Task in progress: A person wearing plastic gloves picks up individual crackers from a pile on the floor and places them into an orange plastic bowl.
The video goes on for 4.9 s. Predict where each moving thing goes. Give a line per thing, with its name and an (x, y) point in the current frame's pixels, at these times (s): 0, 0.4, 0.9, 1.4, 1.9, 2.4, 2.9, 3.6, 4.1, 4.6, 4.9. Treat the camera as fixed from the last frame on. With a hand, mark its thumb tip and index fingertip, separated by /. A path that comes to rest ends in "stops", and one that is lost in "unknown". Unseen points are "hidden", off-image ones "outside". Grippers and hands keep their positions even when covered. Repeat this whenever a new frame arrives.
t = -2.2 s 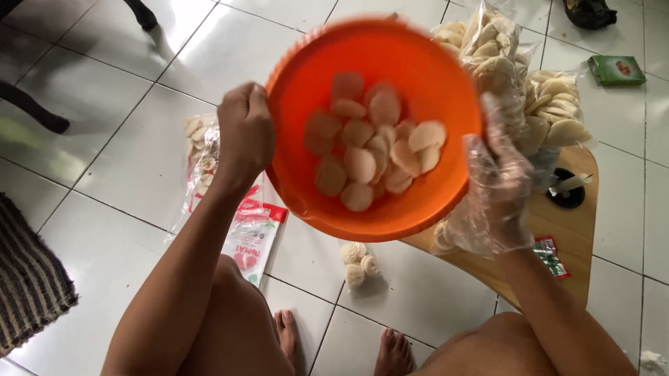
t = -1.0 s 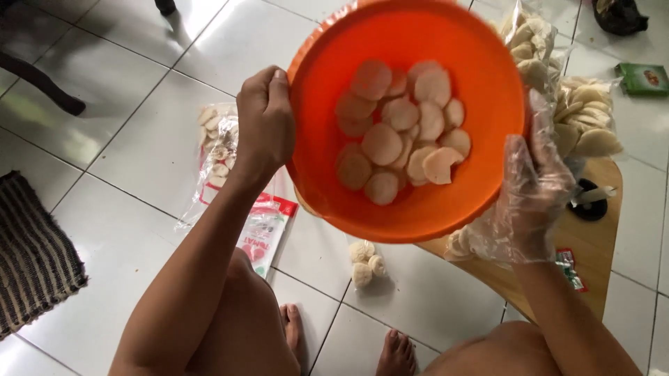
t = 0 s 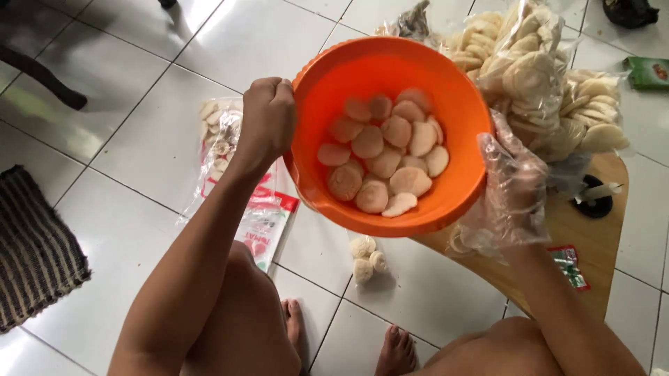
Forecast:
orange plastic bowl of crackers: (389, 137) (404, 117) (395, 135) (384, 142) (396, 119) (402, 125) (395, 134) (397, 124) (395, 130) (389, 144) (390, 144)
left hand: (283, 82)/(292, 112) (276, 72)/(292, 100) (282, 81)/(296, 107) (277, 85)/(292, 112) (272, 75)/(292, 100) (276, 81)/(293, 108) (280, 82)/(292, 110) (274, 79)/(288, 109) (271, 83)/(290, 110) (282, 88)/(295, 117) (285, 89)/(299, 118)
right hand: (488, 143)/(498, 109) (504, 140)/(528, 106) (487, 137)/(489, 109) (485, 144)/(495, 110) (495, 136)/(506, 100) (492, 132)/(515, 105) (489, 126)/(502, 104) (496, 145)/(508, 106) (497, 137)/(519, 104) (480, 151)/(495, 119) (483, 143)/(496, 121)

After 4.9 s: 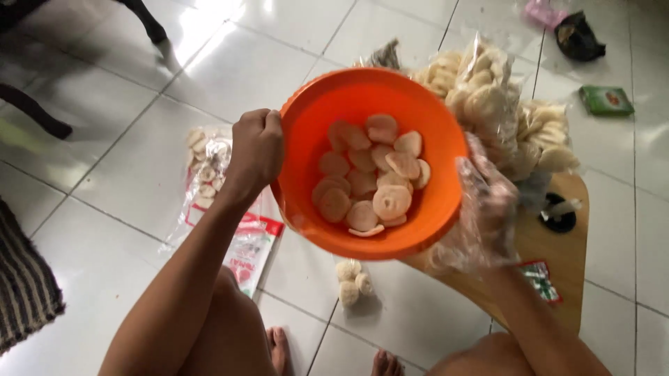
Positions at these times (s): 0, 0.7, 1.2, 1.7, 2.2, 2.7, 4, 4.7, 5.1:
orange plastic bowl of crackers: (370, 163) (378, 153) (371, 168) (371, 165) (378, 148) (378, 165) (372, 157) (380, 151) (381, 141)
right hand: (451, 160)/(461, 141) (455, 156)/(473, 130) (453, 158)/(458, 142) (449, 159)/(462, 140) (458, 156)/(470, 135) (472, 166)/(480, 137) (458, 154)/(470, 136) (455, 149)/(471, 126) (478, 157)/(488, 126)

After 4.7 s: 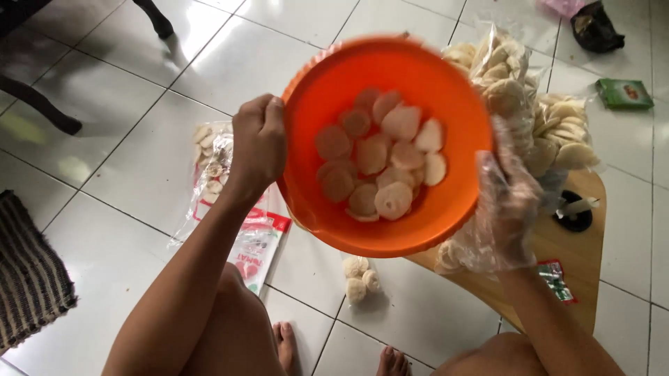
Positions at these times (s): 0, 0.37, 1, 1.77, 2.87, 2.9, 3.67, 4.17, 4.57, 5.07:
orange plastic bowl of crackers: (386, 146) (387, 136) (381, 143) (382, 152) (381, 151) (383, 149) (374, 148) (387, 139) (373, 152) (380, 138)
right hand: (464, 145)/(481, 121) (488, 153)/(499, 120) (473, 154)/(484, 122) (478, 151)/(482, 121) (477, 149)/(480, 120) (482, 150)/(490, 120) (460, 148)/(477, 125) (477, 147)/(495, 115) (458, 146)/(473, 120) (475, 150)/(486, 116)

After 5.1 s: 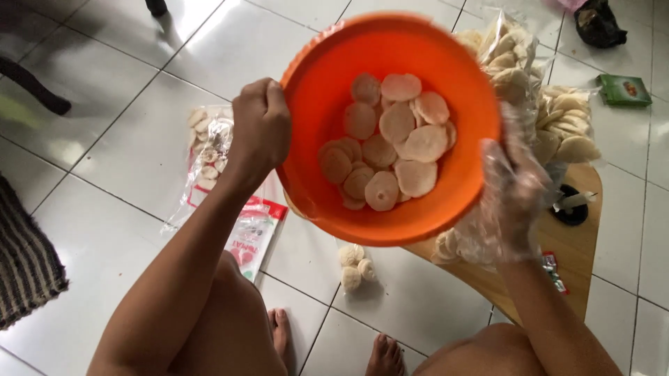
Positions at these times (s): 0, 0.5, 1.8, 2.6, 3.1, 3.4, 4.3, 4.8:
orange plastic bowl of crackers: (389, 129) (393, 134) (386, 151) (382, 137) (389, 134) (385, 140) (391, 137) (392, 137)
left hand: (275, 89)/(282, 119) (276, 89)/(286, 122) (284, 99)/(298, 127) (277, 88)/(284, 120) stops

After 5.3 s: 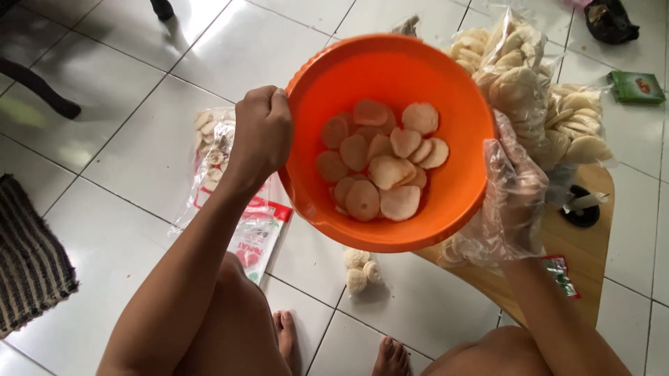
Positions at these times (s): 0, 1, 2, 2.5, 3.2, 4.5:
orange plastic bowl of crackers: (388, 143) (393, 140) (386, 145) (398, 128) (397, 141) (388, 135)
right hand: (489, 146)/(490, 117) (493, 146)/(502, 113) (466, 135)/(478, 118) (498, 145)/(507, 115) (498, 153)/(510, 123) (489, 154)/(502, 119)

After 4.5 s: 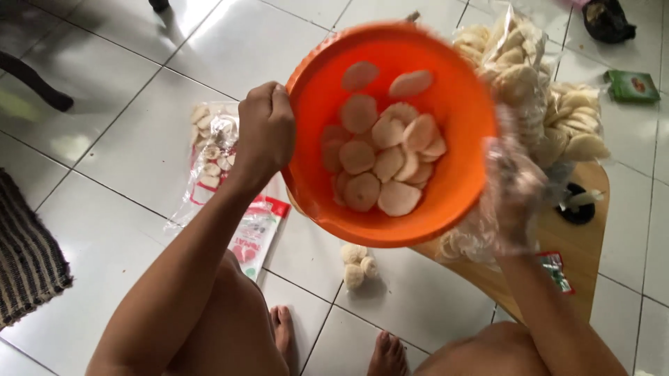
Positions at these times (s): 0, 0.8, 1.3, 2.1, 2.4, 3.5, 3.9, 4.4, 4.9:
right hand: (491, 154)/(504, 120) (484, 151)/(492, 119) (493, 151)/(506, 115) (491, 145)/(501, 121) (490, 148)/(499, 120) (468, 161)/(488, 124) (494, 151)/(499, 122) (503, 151)/(517, 117) (488, 138)/(500, 122)

